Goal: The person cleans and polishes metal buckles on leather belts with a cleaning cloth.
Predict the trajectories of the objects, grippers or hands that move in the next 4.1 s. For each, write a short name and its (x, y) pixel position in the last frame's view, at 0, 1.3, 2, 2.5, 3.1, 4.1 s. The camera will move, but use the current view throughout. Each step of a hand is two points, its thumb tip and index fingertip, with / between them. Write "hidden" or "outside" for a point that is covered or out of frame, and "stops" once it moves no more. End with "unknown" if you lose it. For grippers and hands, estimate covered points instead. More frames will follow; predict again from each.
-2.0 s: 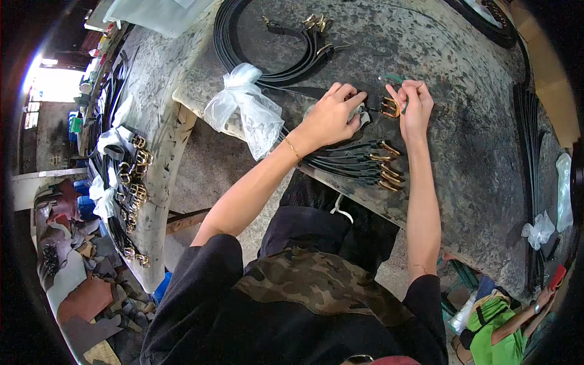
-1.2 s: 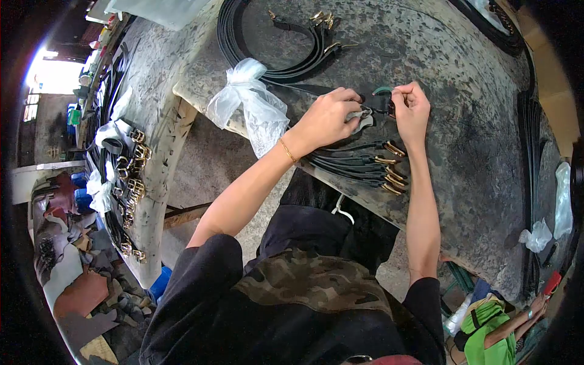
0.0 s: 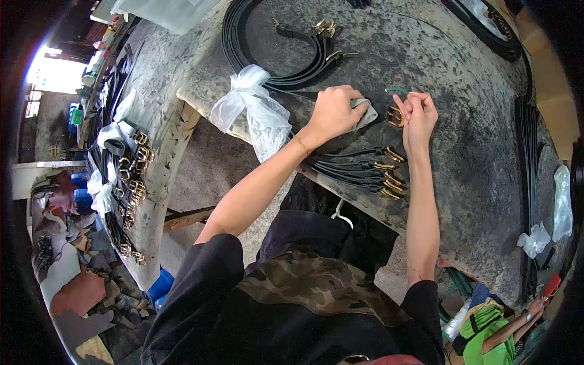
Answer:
grey cleaning cloth: (365, 113) (357, 121) (380, 121) (369, 130) (372, 137) (374, 135)
curved green incense coil piece: (399, 91) (415, 91) (424, 97) (423, 95) stops
left hand: (367, 106)/(360, 101) (373, 110)/(360, 99) (387, 109)/(366, 98) (356, 138)/(373, 104) (356, 141)/(380, 120) (360, 138)/(369, 106)
right hand: (410, 95)/(409, 98) (422, 96)/(421, 102) (428, 97)/(428, 106) (426, 98)/(423, 101) stops

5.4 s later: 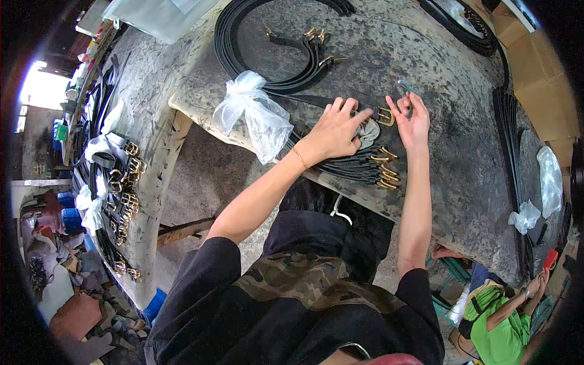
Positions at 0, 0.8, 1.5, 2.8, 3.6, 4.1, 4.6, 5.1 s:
grey cleaning cloth: (368, 132) (367, 129) (365, 127) (368, 107) (370, 124) stops
curved green incense coil piece: (406, 90) (406, 89) (375, 101) (396, 90) (483, 172) (480, 249) (466, 249) (470, 256)
left hand: (354, 139)/(370, 111) (354, 136)/(361, 105) (351, 135)/(358, 111) (358, 120)/(362, 107) (360, 125)/(367, 108) (360, 123)/(369, 112) (358, 125)/(367, 115) (359, 120)/(365, 111)
right hand: (412, 96)/(409, 98) (413, 93)/(408, 93) (385, 98)/(385, 99) (406, 94)/(406, 96) (486, 181)/(487, 175) (477, 254)/(480, 250) (454, 258)/(462, 248) (465, 259)/(466, 258)

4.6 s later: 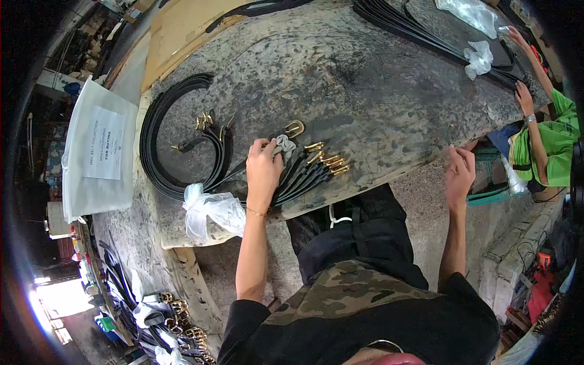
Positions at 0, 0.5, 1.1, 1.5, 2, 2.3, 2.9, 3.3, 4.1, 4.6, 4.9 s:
grey cleaning cloth: (284, 146) (281, 143) (280, 134) (429, 125) (314, 161) (240, 187) (234, 150) stops
curved green incense coil piece: (454, 142) (465, 141) (472, 143) (484, 177) (476, 155) (459, 113) (275, 78) (275, 85) (270, 120) (272, 124) (281, 100)
black leather belt with gold buckle: (239, 169) (237, 172) (255, 177) (266, 180) (266, 180) (278, 160) (228, 172) stops
left hand: (276, 154)/(274, 142) (272, 151)/(271, 141) (273, 132)/(258, 115) (447, 152)/(457, 143) (358, 165)/(360, 160) (275, 171)/(268, 159) (264, 140)/(263, 140) (267, 138)/(262, 127) (264, 143)/(260, 140) (264, 144)/(260, 141) (269, 142)/(265, 136)
right hand: (452, 159)/(448, 145) (464, 149)/(464, 147) (472, 150)/(469, 149) (485, 183)/(480, 180) (481, 156)/(477, 153) (461, 125)/(461, 120) (290, 86)/(284, 81) (281, 90)/(276, 88) (275, 115)/(277, 113) (277, 121)/(278, 118) (285, 96)/(286, 96)

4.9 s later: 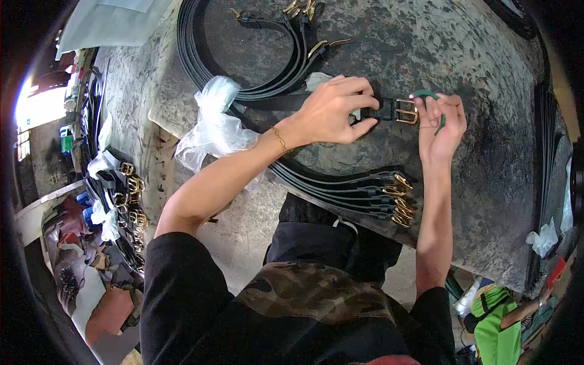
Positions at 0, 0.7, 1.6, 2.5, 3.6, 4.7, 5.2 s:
grey cleaning cloth: (319, 82) (319, 83) (319, 82) (350, 100) (323, 87) (372, 101) (339, 88)
curved green incense coil piece: (429, 96) (400, 101) (391, 105) (430, 90) (416, 93) (424, 93) (433, 92)
black leather belt with gold buckle: (286, 103) (284, 103) (284, 103) (292, 104) (294, 105) (296, 105) (301, 105)
left hand: (369, 119)/(372, 111) (365, 114)/(366, 109) (354, 110)/(362, 107) (364, 122)/(379, 111) (385, 103)/(386, 97) (374, 109)/(372, 90) (387, 120)/(395, 111)
right hand: (438, 99)/(438, 101) (414, 102)/(415, 106) (401, 107)/(404, 108) (439, 94)/(439, 93) (430, 96)/(432, 100) (438, 97)/(437, 101) (445, 97)/(447, 105)

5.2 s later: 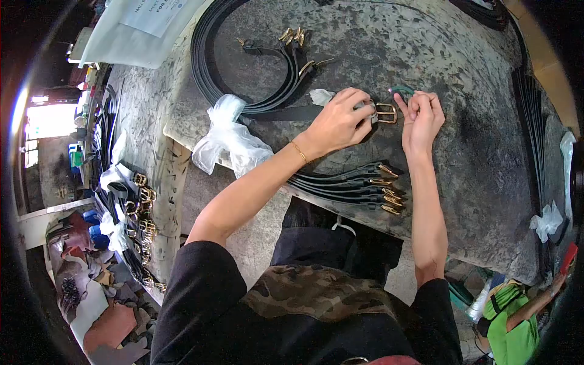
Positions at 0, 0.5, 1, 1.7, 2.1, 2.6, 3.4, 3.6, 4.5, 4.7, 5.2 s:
grey cleaning cloth: (324, 98) (320, 101) (340, 109) (313, 99) (349, 119) (350, 118) (346, 111) (311, 99) (305, 100) stops
curved green incense coil piece: (403, 90) (406, 91) (410, 87) (390, 100) (388, 103) (382, 107) (392, 99) (396, 97) (368, 97) stops
black leather belt with gold buckle: (295, 113) (296, 115) (286, 115) (289, 115) (289, 115) (288, 115) (289, 114) (286, 115) stops
left hand: (367, 119)/(372, 111) (369, 120)/(373, 107) (347, 106)/(342, 107) (356, 124)/(359, 117) (361, 121)/(364, 102) (361, 124)/(363, 103) (358, 120)/(365, 110) (358, 118)/(360, 114) (345, 106)/(346, 103) stops
right hand: (415, 93)/(417, 99) (418, 94)/(418, 98) (419, 92)/(418, 95) (403, 97)/(403, 102) (400, 98)/(401, 104) (392, 103)/(395, 107) (403, 96)/(404, 101) (410, 95)/(410, 98) (378, 98)/(380, 101) stops

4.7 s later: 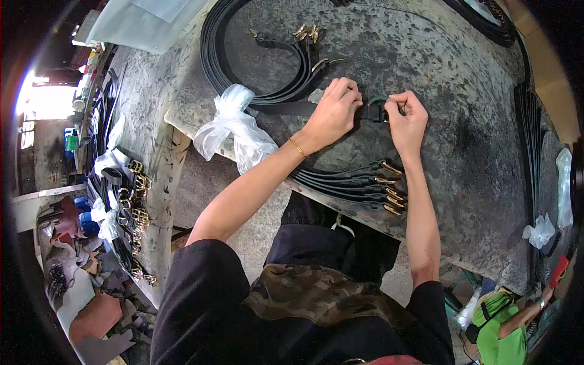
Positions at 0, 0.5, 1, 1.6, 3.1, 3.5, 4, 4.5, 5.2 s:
grey cleaning cloth: (317, 96) (317, 96) (367, 105) (372, 109) (335, 84) (353, 88) (367, 131) (372, 135) (344, 119)
curved green incense coil piece: (378, 99) (379, 99) (393, 92) (406, 87) (425, 84) stops
black leather belt with gold buckle: (292, 109) (293, 109) (291, 111) (296, 113) (341, 114) (331, 135) (290, 130) (289, 118) (277, 114)
left hand: (355, 106)/(357, 102) (357, 105)/(358, 101) (344, 114)/(359, 98) (360, 126)/(369, 112) (306, 58)/(326, 68) (361, 87)/(351, 72) (357, 134)/(360, 113) (358, 134)/(356, 122) (335, 112)/(333, 111)
right hand: (389, 100)/(391, 103) (389, 100)/(391, 104) (405, 93)/(402, 95) (417, 93)/(414, 93) (431, 92)/(429, 90) stops

